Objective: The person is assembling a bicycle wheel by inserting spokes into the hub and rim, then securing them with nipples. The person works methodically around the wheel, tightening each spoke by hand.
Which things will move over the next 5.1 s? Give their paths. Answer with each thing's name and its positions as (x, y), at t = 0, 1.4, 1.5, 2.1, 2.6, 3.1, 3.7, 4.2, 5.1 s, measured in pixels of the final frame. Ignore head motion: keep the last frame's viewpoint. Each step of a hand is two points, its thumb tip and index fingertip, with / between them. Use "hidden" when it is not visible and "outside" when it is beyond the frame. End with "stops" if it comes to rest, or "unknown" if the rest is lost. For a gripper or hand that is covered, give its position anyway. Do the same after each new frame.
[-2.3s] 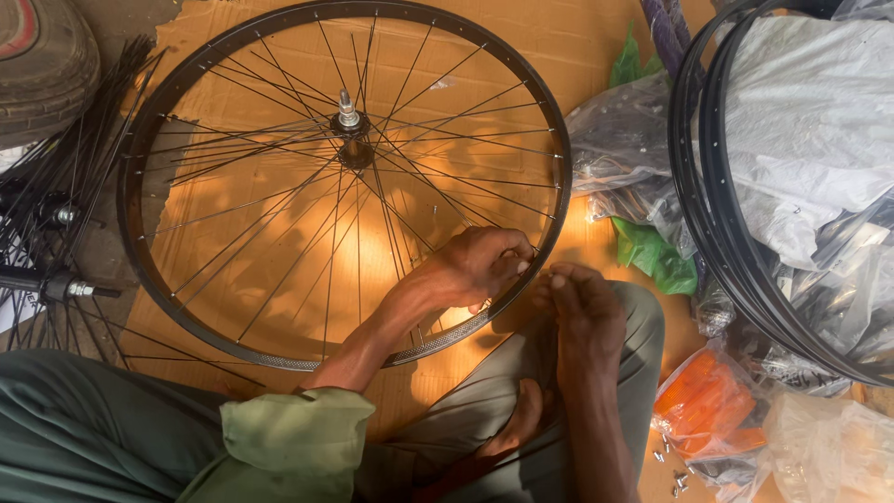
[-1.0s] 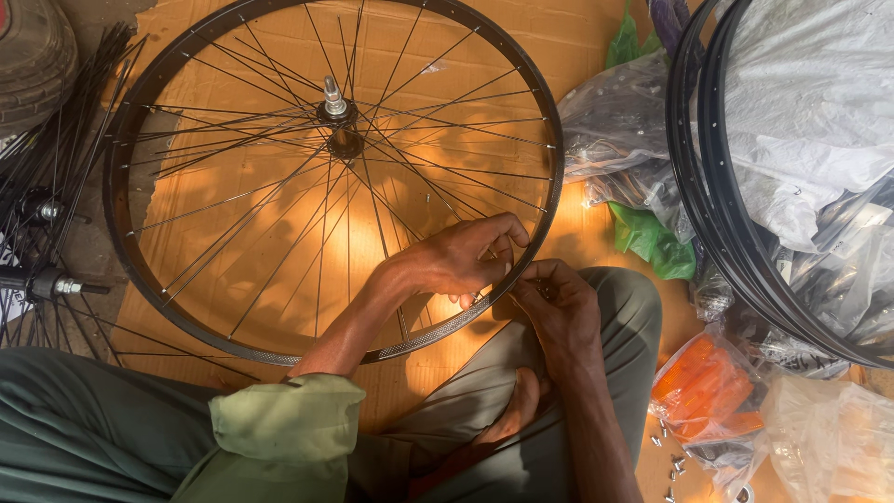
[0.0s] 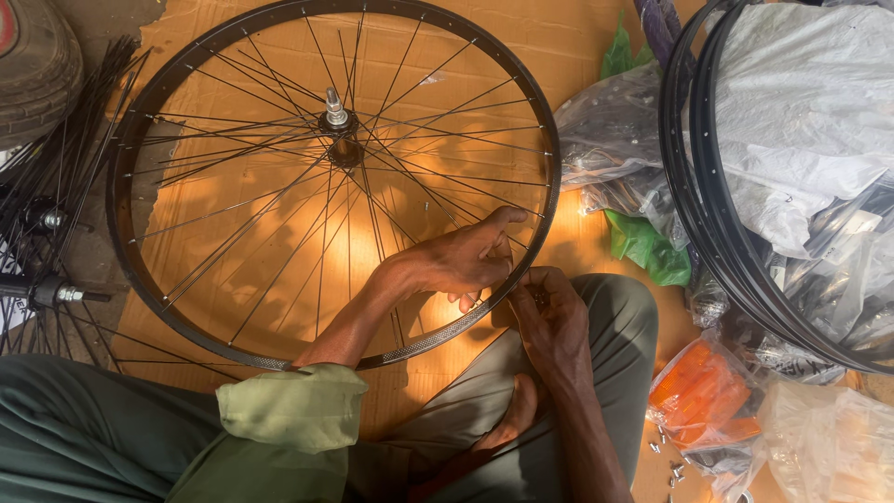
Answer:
black spoked bicycle wheel: (337, 173) (355, 174) (357, 171) (342, 167) (327, 156) (330, 158) (332, 162) stops
left hand: (504, 272)/(521, 222) (328, 138)/(362, 119) (321, 124)/(338, 111) (235, 141)/(250, 102) (284, 134)/(287, 119) (274, 146)/(272, 143) (295, 178)/(284, 165) (310, 157)/(317, 171) (405, 158)/(403, 174)
right hand: (514, 287)/(516, 284) (511, 292)/(521, 291) (517, 282)/(525, 283) (551, 160)/(552, 163) (561, 154)/(550, 150) (549, 158)/(551, 163) (555, 162)/(552, 162) (561, 158)/(555, 159) (564, 188)/(546, 170)

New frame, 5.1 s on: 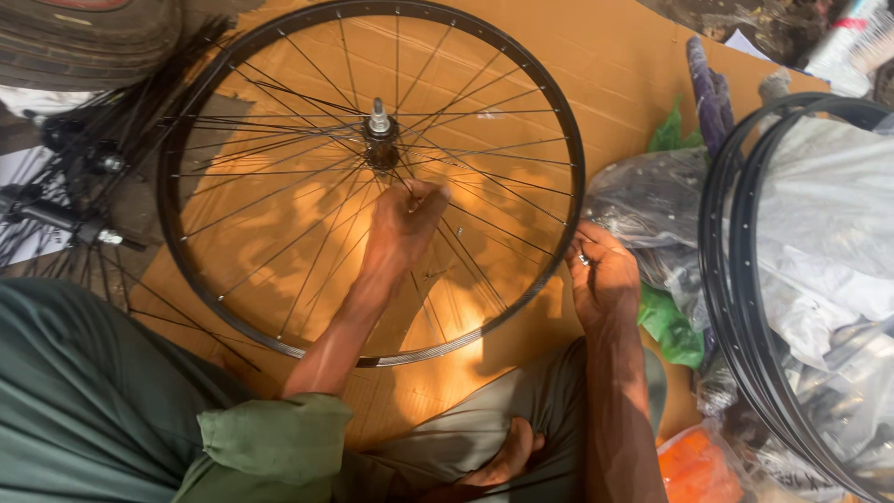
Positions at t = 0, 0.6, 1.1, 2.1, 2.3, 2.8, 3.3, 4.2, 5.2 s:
left hand: (452, 182)/(443, 196) (545, 266)/(535, 265) (530, 265)/(525, 251) (534, 259)/(537, 244) (537, 263)/(539, 245) (545, 267)/(552, 235) (537, 260)/(547, 234) (538, 254)/(550, 233) (519, 280)/(519, 269)
right hand: (589, 241)/(574, 221) (587, 235)/(579, 225) (599, 215)/(587, 223) (544, 284)/(554, 274) (542, 281)/(548, 271) (543, 283)/(542, 276) (560, 282)/(561, 265) (537, 286)/(532, 292) (533, 301)/(538, 295)

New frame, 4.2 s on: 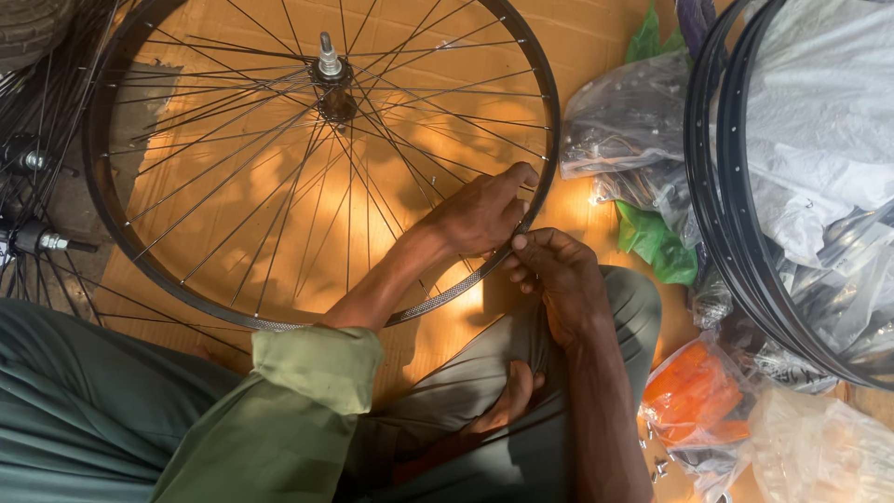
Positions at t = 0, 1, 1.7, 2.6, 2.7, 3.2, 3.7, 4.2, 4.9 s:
black spoked bicycle wheel: (326, 131) (327, 131) (328, 137) (327, 132) (335, 129) (333, 133) (342, 134) (339, 127) (387, 132)
left hand: (516, 207)/(527, 182) (500, 237)/(499, 225) (478, 253)/(499, 224) (505, 237)/(516, 213) (502, 237)/(516, 213) (500, 238)/(516, 205) (500, 235)/(515, 205) (403, 148)/(423, 111) (305, 75)/(323, 40)
right hand: (519, 241)/(515, 248) (517, 257)/(521, 250) (504, 265)/(513, 263) (504, 262)/(509, 249) (507, 258)/(507, 253) (499, 259)/(506, 250) (503, 255)/(510, 253) (517, 248)/(513, 254) (592, 219)/(605, 211)

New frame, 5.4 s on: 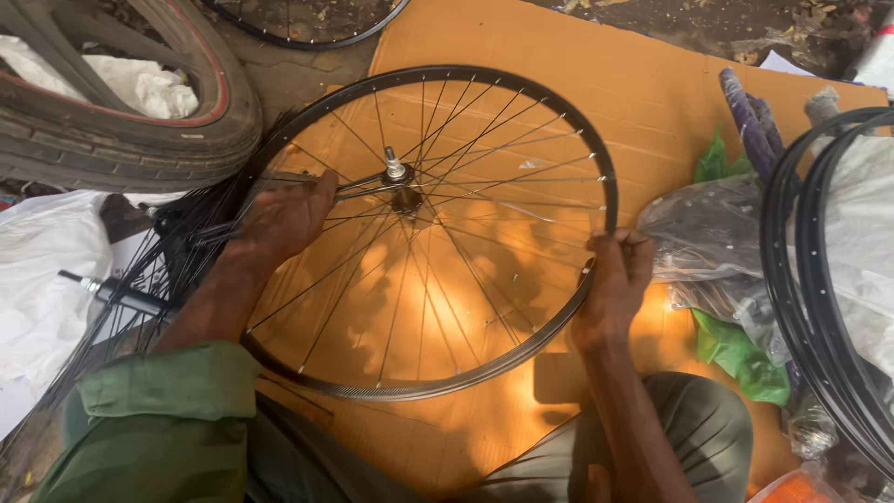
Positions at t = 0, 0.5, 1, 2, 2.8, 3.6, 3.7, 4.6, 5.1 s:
black spoked bicycle wheel: (422, 224) (389, 216) (393, 206) stops
left hand: (326, 200)/(324, 189) (395, 207)/(367, 177) (367, 177)/(365, 169) (474, 222)/(462, 219) (546, 288)/(533, 298) (539, 282)/(550, 266) (540, 282)/(552, 264) (540, 276)/(550, 259) (545, 285)/(558, 243)
right hand: (596, 240)/(609, 240) (583, 240)/(590, 241) (580, 242)/(586, 242) (591, 257)/(577, 248) (596, 273)/(598, 273) (575, 297)/(575, 290) (568, 300)/(571, 292) (553, 300)/(562, 292) (560, 296)/(561, 287)

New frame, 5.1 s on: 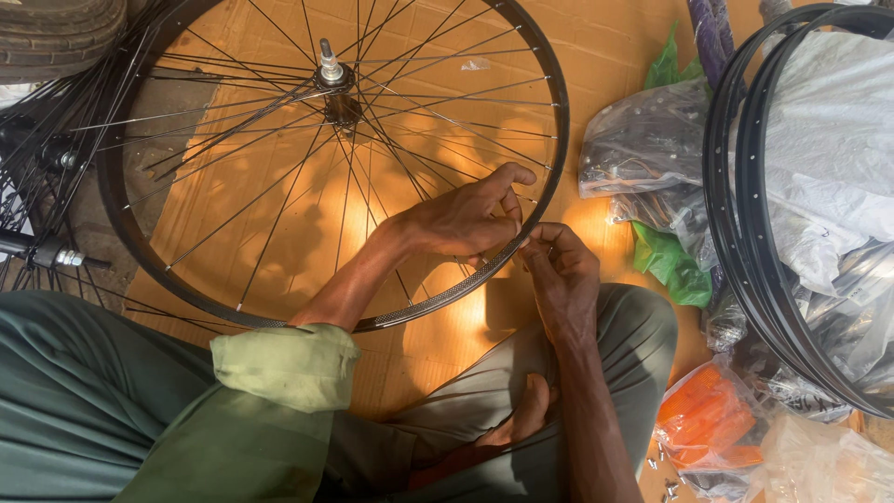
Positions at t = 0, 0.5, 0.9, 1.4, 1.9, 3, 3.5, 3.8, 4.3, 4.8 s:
black spoked bicycle wheel: (335, 133) (333, 132) (340, 134) (351, 130) stops
left hand: (511, 231)/(526, 185) (525, 208)/(532, 178) (511, 239)/(523, 183) (514, 276)/(495, 242) (530, 248)/(509, 247) (525, 235)/(531, 215) (516, 233)/(530, 215) (524, 234)/(532, 212) (529, 224)/(546, 195) (543, 239)/(547, 196)
right hand: (526, 244)/(526, 234) (555, 249)/(552, 237) (519, 256)/(515, 263) (531, 241)/(526, 245) (555, 246)/(555, 234) (532, 257)/(538, 253) (527, 255)/(537, 250) (530, 251)/(537, 238) (535, 251)/(542, 238) (535, 249)/(536, 242)

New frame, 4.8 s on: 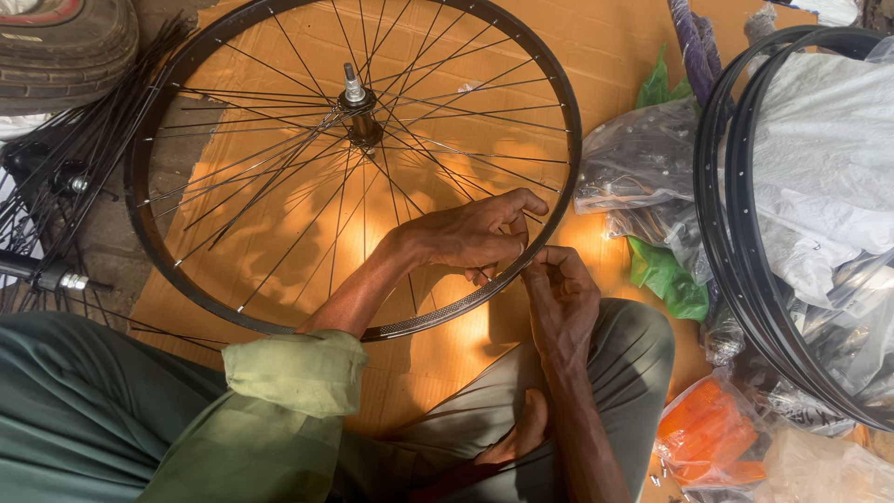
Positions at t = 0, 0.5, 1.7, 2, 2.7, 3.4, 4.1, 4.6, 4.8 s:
black spoked bicycle wheel: (355, 155) (360, 155) (361, 153) (361, 151) (345, 111) (358, 110) (358, 108) (353, 114) (351, 111)
left hand: (534, 254)/(538, 213) (528, 240)/(546, 210) (526, 232)/(537, 202) (346, 107)/(321, 53) (322, 92)/(317, 49) (388, 120)/(376, 106) (394, 118)/(385, 125) (395, 108)/(388, 124) (394, 106)/(384, 141)
right hand: (529, 264)/(530, 257) (528, 266)/(536, 255) (530, 263)/(527, 259) (533, 262)/(537, 252) (539, 171)/(527, 161) (466, 219)/(456, 206) (526, 224)/(532, 218) (524, 217)/(521, 221) (523, 218)/(522, 217)

